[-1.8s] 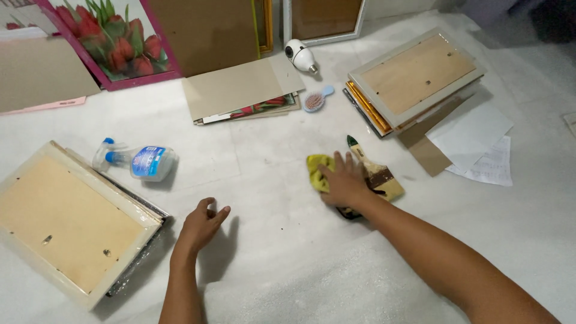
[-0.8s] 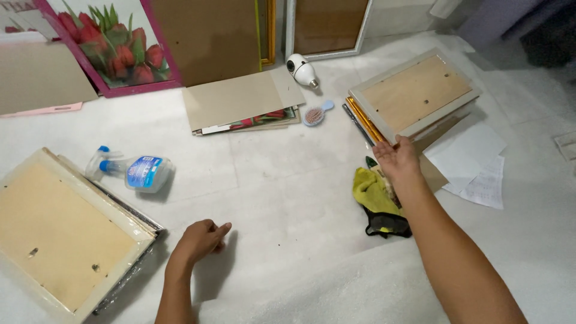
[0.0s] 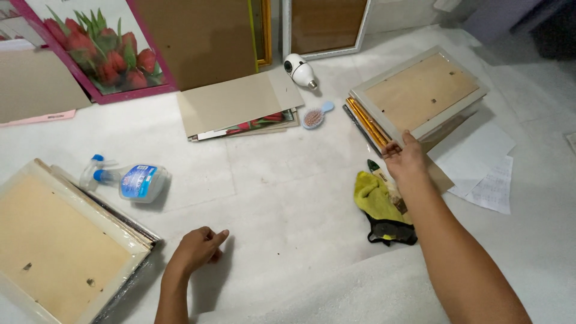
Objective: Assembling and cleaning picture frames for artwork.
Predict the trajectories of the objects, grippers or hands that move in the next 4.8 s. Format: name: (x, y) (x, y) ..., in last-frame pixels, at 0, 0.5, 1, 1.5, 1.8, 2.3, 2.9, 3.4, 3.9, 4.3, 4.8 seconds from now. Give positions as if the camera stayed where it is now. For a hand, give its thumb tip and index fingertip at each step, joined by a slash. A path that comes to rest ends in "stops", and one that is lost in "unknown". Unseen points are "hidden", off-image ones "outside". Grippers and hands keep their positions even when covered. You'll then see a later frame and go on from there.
grey picture frame: (419, 93) (420, 94) (418, 81) (293, 68) (231, 161) (261, 220) (258, 224) (254, 227) (245, 233) (241, 240) (241, 240)
wooden backing board: (419, 92) (421, 92) (420, 79) (294, 66) (235, 159) (268, 211) (266, 219) (262, 223) stops
left hand: (226, 233)/(219, 250) (226, 232)/(219, 250) (226, 231)/(219, 249) (195, 203)/(215, 204) (87, 228)/(160, 187) (179, 214)/(181, 213) (202, 249)/(194, 258) (198, 252)/(189, 269) (184, 231)/(183, 220) (195, 236)/(184, 211) (204, 229)/(190, 209)
right hand: (408, 134)/(402, 134) (413, 134)/(403, 132) (412, 127)/(404, 127) (358, 139)/(341, 125) (335, 174)/(320, 167) (339, 176)/(333, 174) (320, 183)/(326, 166) (317, 192)/(311, 175) (316, 205)/(310, 188) (306, 217)/(305, 188) (310, 226)/(303, 186)

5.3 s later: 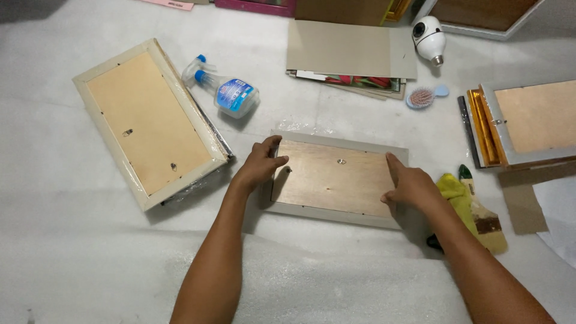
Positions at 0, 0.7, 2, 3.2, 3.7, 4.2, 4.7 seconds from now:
wooden backing board: (336, 178) (333, 182) (341, 154) (360, 66) (340, 60) stops
white paper sheet: hidden hidden (324, 189) (324, 189) (324, 189) (332, 205) (364, 211)
left hand: (289, 160)/(280, 138) (285, 159)/(281, 146) (259, 128)/(267, 128) (261, 124)/(259, 122) (278, 145)/(265, 138) (275, 169)/(259, 156) (297, 192)/(278, 156)
right hand: (385, 197)/(389, 156) (381, 199)/(387, 154) (416, 163)/(417, 151) (419, 93)/(416, 89) (400, 106)/(403, 100) (402, 209)/(416, 194) (393, 204)/(408, 190)

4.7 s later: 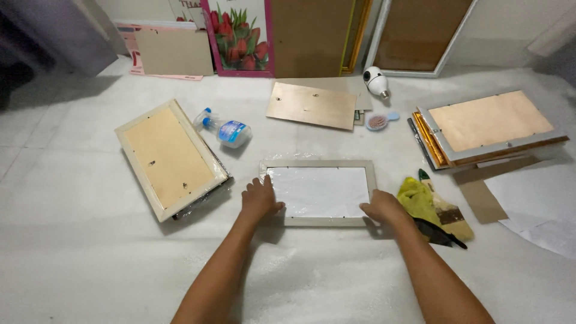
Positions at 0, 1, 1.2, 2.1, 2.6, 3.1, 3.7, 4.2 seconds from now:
grey picture frame: (318, 193) (342, 183) (338, 186) (318, 191) (327, 188) stops
white paper sheet: (320, 192) (387, 176) (372, 178) (323, 187) (327, 183) stops
clear plastic wrap: (267, 178) (305, 177) (265, 185) (249, 190) (253, 201) (248, 197) (252, 181) (252, 181)
left hand: (282, 205)/(266, 178) (307, 187)/(291, 175) (253, 187)/(235, 183) (276, 213)/(255, 204) (244, 203)/(229, 198) (219, 228)/(215, 218) (260, 201)/(245, 200) (277, 213)/(268, 216)
right hand: (361, 207)/(375, 197) (381, 179)/(387, 170) (379, 179)/(385, 170) (362, 206)/(376, 196) (362, 200)/(377, 188) (362, 200)/(375, 190) (366, 202)/(379, 190) (366, 204)/(387, 195)

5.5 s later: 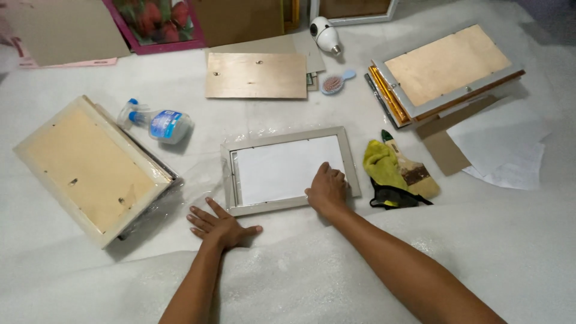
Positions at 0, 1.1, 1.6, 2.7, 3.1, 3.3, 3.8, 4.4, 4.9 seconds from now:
white paper sheet: (288, 169) (289, 167) (447, 127) (454, 156) stops
paintbrush with green-tipped handle: (409, 167) (409, 167) (409, 167) (416, 166) (333, 141) (248, 187) (292, 187) (229, 200) (270, 172)
right hand: (309, 189)/(328, 167) (331, 173)/(334, 165) (486, 147)/(495, 149) (413, 176)/(429, 175) (346, 148)/(355, 139) (263, 187)/(259, 175) (316, 189)/(309, 176) (246, 207)/(231, 188) (295, 174)/(279, 158)

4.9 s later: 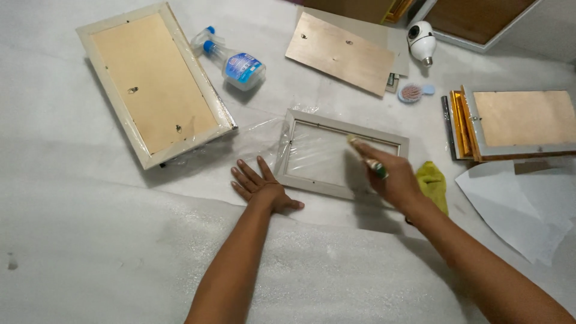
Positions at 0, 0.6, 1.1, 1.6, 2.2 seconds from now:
paintbrush with green-tipped handle: (366, 156) (310, 179) (310, 175) (319, 174) (352, 168)
right hand: (369, 165)/(359, 144) (317, 196)/(294, 177) (322, 195)/(293, 172) (323, 190)/(304, 172) (360, 188)/(341, 164)

